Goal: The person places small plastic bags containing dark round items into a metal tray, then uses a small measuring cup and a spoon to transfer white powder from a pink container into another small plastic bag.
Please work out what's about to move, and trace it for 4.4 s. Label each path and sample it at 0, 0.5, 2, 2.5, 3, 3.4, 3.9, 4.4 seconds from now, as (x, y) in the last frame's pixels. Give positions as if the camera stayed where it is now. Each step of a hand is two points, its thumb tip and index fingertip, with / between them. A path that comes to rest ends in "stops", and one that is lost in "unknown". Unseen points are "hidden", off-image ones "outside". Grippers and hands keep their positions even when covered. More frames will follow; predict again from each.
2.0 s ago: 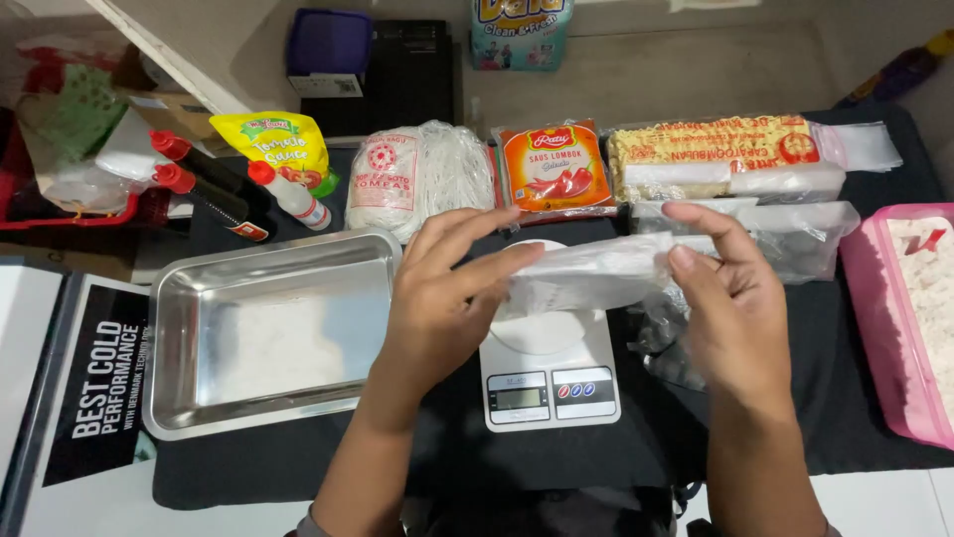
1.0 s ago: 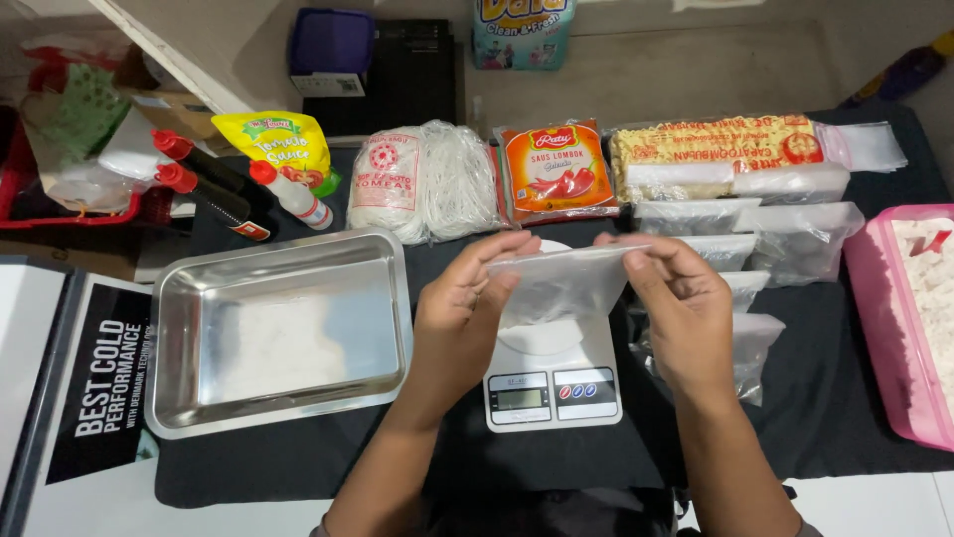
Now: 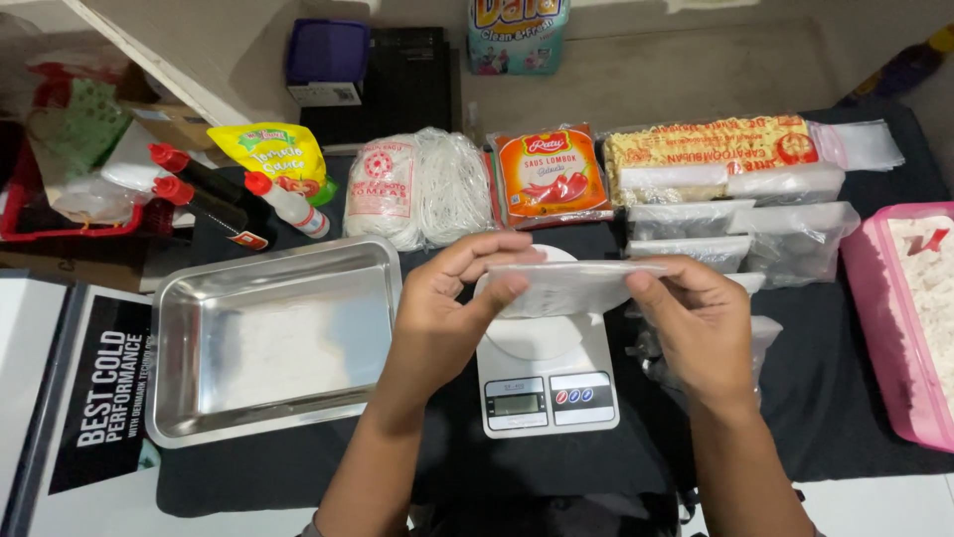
left hand: (532, 278)/(529, 236) (529, 280)/(525, 228) (558, 280)/(551, 258) (534, 271)/(531, 246) (480, 276)/(541, 260) (504, 281)/(531, 266) (516, 278)/(529, 264) (531, 273)/(537, 259)
right hand: (635, 277)/(634, 267) (612, 268)/(599, 257) (615, 270)/(601, 257) (650, 274)/(637, 262) (646, 253)/(633, 246) (613, 307)/(607, 258) (622, 267)/(612, 251) (640, 264)/(639, 249)

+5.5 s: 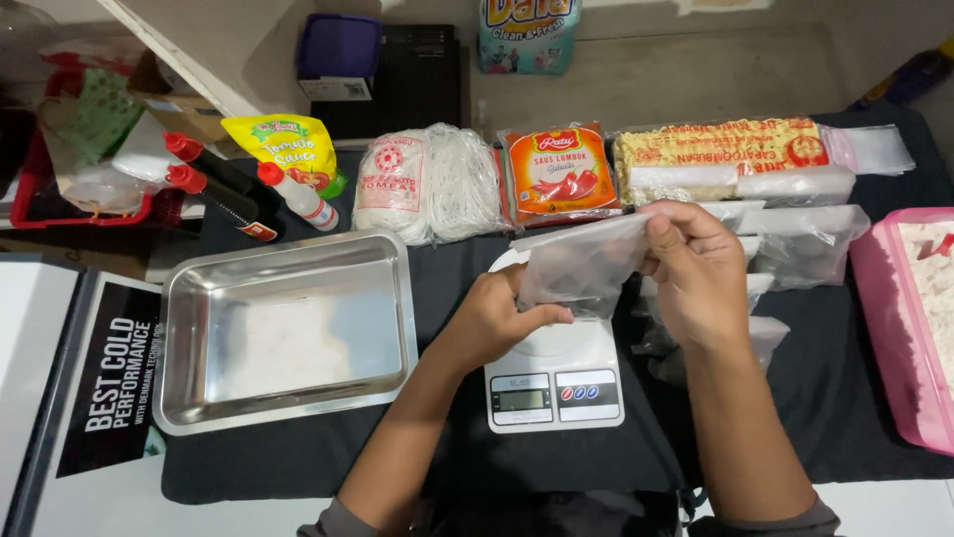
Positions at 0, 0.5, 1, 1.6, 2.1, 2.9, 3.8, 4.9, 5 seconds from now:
clear bag of dark balls: (581, 268) (577, 269) (562, 240) (559, 266) (551, 272) (559, 286) (561, 276) (556, 273) (557, 268)
left hand: (572, 315)/(553, 290) (555, 304)/(526, 219) (505, 251)/(514, 251) (509, 288)/(512, 264) (513, 307)/(519, 301) (522, 276)/(519, 265) (516, 262)/(532, 252) (514, 256)/(519, 234) (513, 255)/(520, 237)
right hand: (656, 211)/(645, 210) (645, 215)/(636, 211) (627, 227)/(622, 218) (631, 287)/(642, 253) (623, 308)/(630, 283) (609, 280)/(605, 274) (631, 248)/(619, 242) (630, 235)/(619, 231) (628, 234)/(617, 231)

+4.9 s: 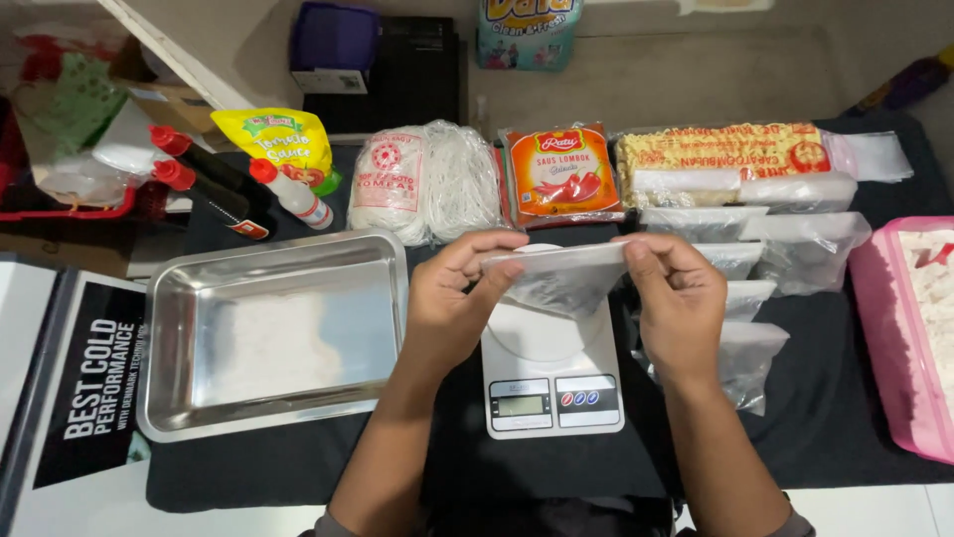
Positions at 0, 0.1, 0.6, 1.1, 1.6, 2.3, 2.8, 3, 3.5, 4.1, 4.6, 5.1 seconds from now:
clear bag of dark balls: (560, 280) (561, 275) (558, 275) (560, 281) (566, 277) (551, 289) (562, 303) (573, 307) (549, 298) (549, 295) (555, 297) (559, 293)
left hand: (519, 263)/(525, 240) (518, 262)/(525, 244) (514, 252)/(526, 233) (532, 258)/(540, 241) (501, 257)/(533, 239) (498, 300)/(532, 257) (592, 322)/(588, 271) (550, 300)/(556, 298) (516, 247)/(520, 255) (523, 251)/(530, 234) (503, 261)/(527, 257) (509, 268)/(525, 263)
right hand: (636, 242)/(624, 238) (635, 241)/(622, 237) (634, 246)/(622, 227) (626, 259)/(619, 249) (627, 251)/(633, 228) (607, 266)/(600, 257) (584, 282)/(582, 277) (624, 261)/(620, 257) (598, 245)/(584, 255) (607, 243)/(592, 253) (622, 254)/(607, 250) (634, 252)/(620, 247)

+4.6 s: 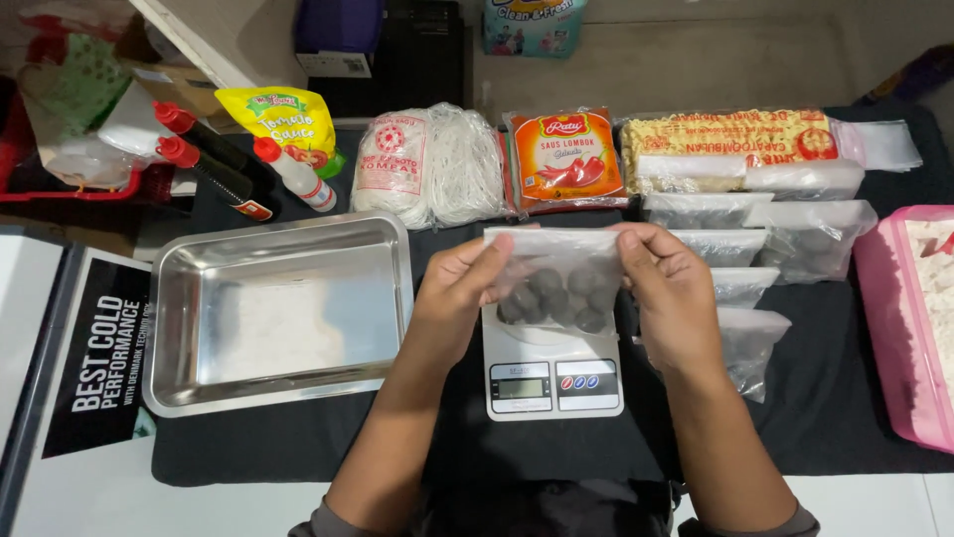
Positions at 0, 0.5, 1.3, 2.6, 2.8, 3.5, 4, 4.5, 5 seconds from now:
clear bag of dark balls: (558, 279) (562, 275) (668, 263) (859, 284) (817, 268) (824, 272) stops
left hand: (506, 241)/(531, 238) (512, 246)/(529, 242) (607, 225)/(617, 255) (831, 236)/(832, 238) (796, 230)/(799, 224) (741, 346)/(720, 309) (698, 326)/(680, 324) (676, 354)/(673, 322) (243, 312)/(215, 298)
right hand: (626, 236)/(611, 233) (638, 234)/(624, 229) (772, 208)/(755, 214) outside/(938, 253) (898, 235)/(898, 239) (801, 340)/(794, 310) (794, 308)/(792, 299) (745, 321)/(741, 316) (480, 361)/(471, 324)

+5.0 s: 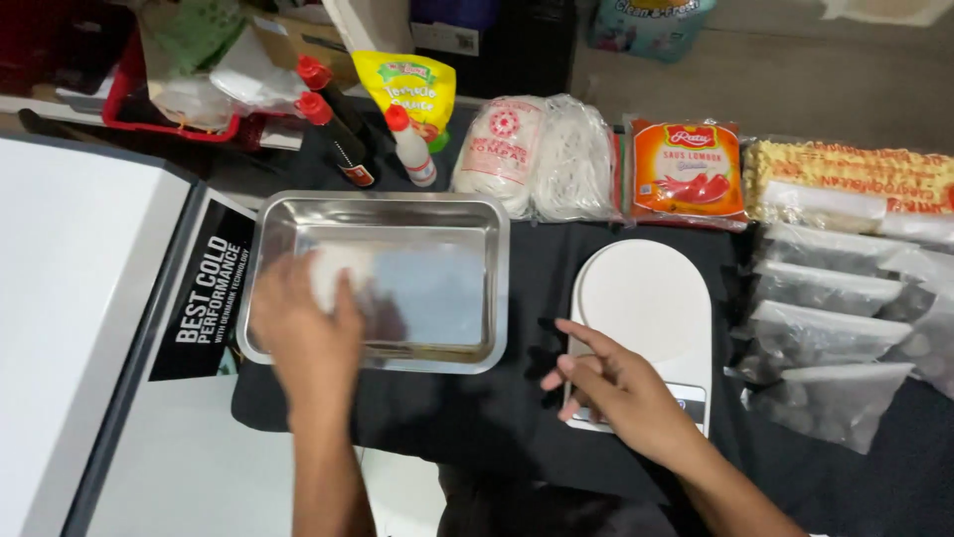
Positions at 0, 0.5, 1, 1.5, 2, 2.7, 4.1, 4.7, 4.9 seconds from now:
rectangular metal tray: (377, 282) (383, 285) (482, 275) (635, 318) (671, 321) stops
clear bag of dark balls: (829, 403) (829, 403) (829, 403) (829, 403) (829, 403) (829, 403) (837, 409) (844, 320) (726, 231)
left hand: (345, 274)/(319, 255) (262, 277)/(249, 257) (336, 320)/(318, 288) (523, 422)/(522, 393) (581, 466)/(586, 459) (603, 253)/(583, 194) (561, 240)/(536, 181) (761, 389)/(782, 269) (685, 208)/(692, 173)
right hand: (568, 363)/(558, 324) (507, 355)/(504, 321) (659, 315)/(645, 281) (823, 214)/(797, 206) (791, 189)/(775, 177) (770, 292)/(782, 268) (922, 407)/(900, 399) outside/(938, 273) (809, 191)/(797, 181)

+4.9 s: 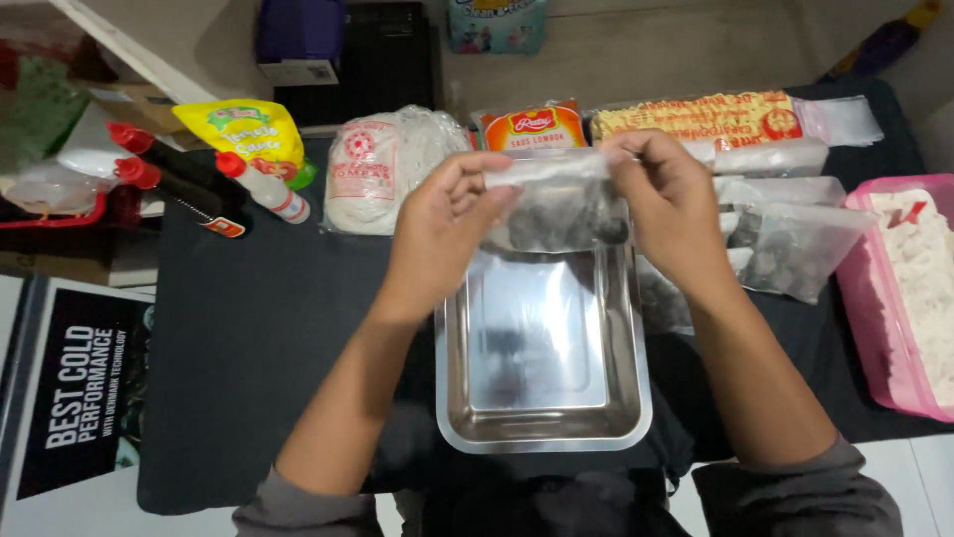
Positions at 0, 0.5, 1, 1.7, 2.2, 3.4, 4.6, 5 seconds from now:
clear bag of dark balls: (558, 204) (553, 185) (552, 175) (553, 177) (552, 174) (560, 158) stops
clear bag of dark balls: (678, 295) (678, 295) (678, 295) (678, 295) (678, 295) (770, 301) (553, 214) (550, 215)
left hand: (511, 193)/(510, 159) (513, 149)/(511, 149) (519, 160)/(505, 163) (521, 168)/(527, 156) (522, 170)/(528, 156) (639, 287)/(651, 243) (512, 185)/(513, 191) (506, 180)/(507, 175)
right hand: (616, 153)/(605, 146) (607, 154)/(601, 139) (604, 137)/(599, 120) (568, 262)/(574, 261) (563, 257)/(570, 237) (838, 321)/(821, 311) (617, 178)/(614, 153) (605, 175)/(605, 159)

